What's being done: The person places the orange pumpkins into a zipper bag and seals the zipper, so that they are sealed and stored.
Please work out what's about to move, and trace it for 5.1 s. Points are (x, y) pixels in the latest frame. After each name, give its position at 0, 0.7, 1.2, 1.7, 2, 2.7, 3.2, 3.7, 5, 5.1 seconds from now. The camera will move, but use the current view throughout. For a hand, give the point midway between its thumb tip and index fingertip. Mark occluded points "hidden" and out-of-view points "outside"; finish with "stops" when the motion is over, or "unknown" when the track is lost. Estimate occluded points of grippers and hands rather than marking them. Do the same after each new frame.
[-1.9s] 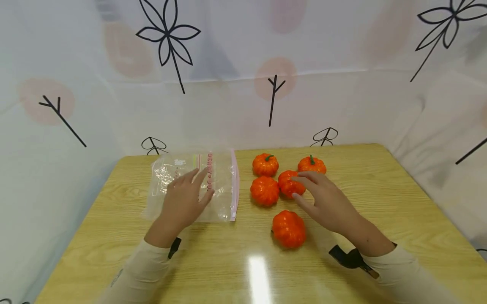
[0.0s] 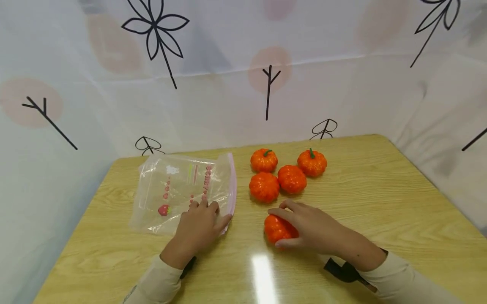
clear zipper bag with pink strip: (186, 193) (185, 194) (188, 197) (187, 206) (186, 208) (189, 211) (192, 209) (195, 210) (194, 205) (194, 205)
small orange pumpkin: (280, 229) (277, 227) (274, 226) (270, 228) (269, 228) (267, 210) (265, 208) (260, 209) (247, 210) (247, 211)
left hand: (229, 216) (231, 221) (230, 229) (235, 231) (236, 235) (236, 239) (236, 234) (238, 231) (234, 227) (235, 227)
right hand: (280, 230) (276, 227) (274, 227) (269, 228) (269, 229) (273, 212) (269, 206) (270, 209) (256, 212) (255, 213)

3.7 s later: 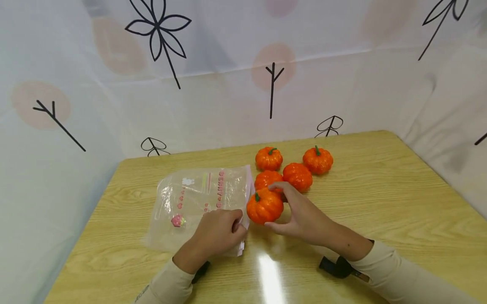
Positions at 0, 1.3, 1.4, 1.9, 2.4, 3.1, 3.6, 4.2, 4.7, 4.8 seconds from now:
small orange pumpkin: (265, 208) (251, 208) (250, 209) (249, 212) (247, 215) (245, 213) (242, 211) (240, 211) (238, 209) (236, 208)
right hand: (275, 207) (260, 211) (260, 212) (259, 215) (258, 210) (264, 219) (261, 218) (261, 217) stops

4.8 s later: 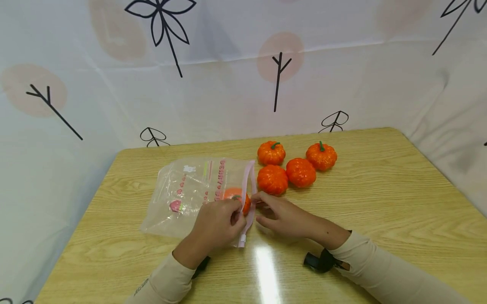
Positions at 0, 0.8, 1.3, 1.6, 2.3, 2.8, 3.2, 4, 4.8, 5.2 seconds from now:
small orange pumpkin: (237, 203) (231, 200) (230, 199) (230, 199) (231, 195) stops
small orange pumpkin: (272, 181) (272, 181) (272, 181) (272, 181) (272, 181) (272, 181) (272, 180) (272, 185) (271, 189) (270, 191)
right hand: (260, 211) (258, 211) (258, 211) (259, 211) (263, 207) (277, 187) (276, 189) (274, 191) (275, 194) (272, 196)

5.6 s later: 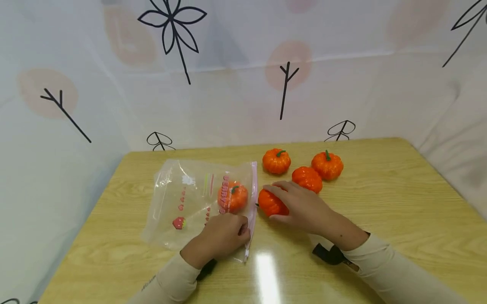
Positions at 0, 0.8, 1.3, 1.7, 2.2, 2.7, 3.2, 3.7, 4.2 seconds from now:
small orange pumpkin: (273, 201) (271, 198) (267, 195) (265, 195) (262, 199) (260, 201) (258, 203) stops
right hand: (275, 204) (275, 194) (272, 191) (270, 191) (271, 195) (270, 199) stops

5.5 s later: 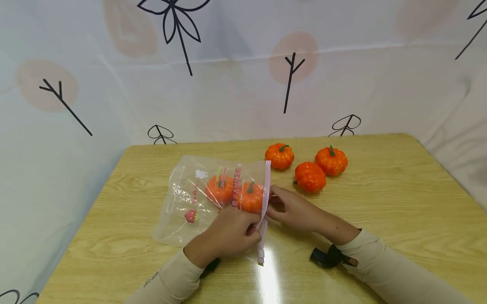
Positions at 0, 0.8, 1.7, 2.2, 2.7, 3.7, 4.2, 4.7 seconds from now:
small orange pumpkin: (221, 190) (214, 188) (208, 186) stops
small orange pumpkin: (250, 198) (244, 196) (238, 193) stops
small orange pumpkin: (310, 177) (310, 177) (310, 177) (310, 177) (310, 177) (308, 178) (305, 180) (301, 182)
right hand: (269, 204) (268, 206) (268, 211) (278, 206) (291, 188) (306, 182) (305, 185) (301, 189)

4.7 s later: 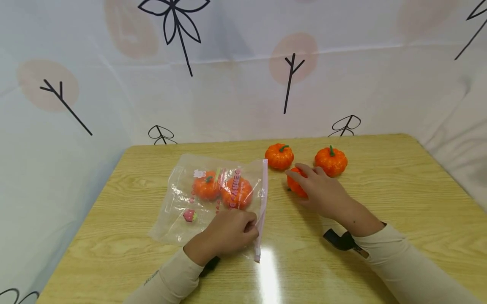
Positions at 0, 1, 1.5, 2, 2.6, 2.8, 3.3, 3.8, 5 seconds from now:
small orange pumpkin: (301, 182) (294, 186) (293, 187) (291, 188) (286, 189) (286, 189) (283, 191) (278, 192) (271, 195)
right hand: (301, 189) (297, 194) (296, 194) (293, 194) (289, 191) (288, 190) (286, 190) (282, 191) (274, 190)

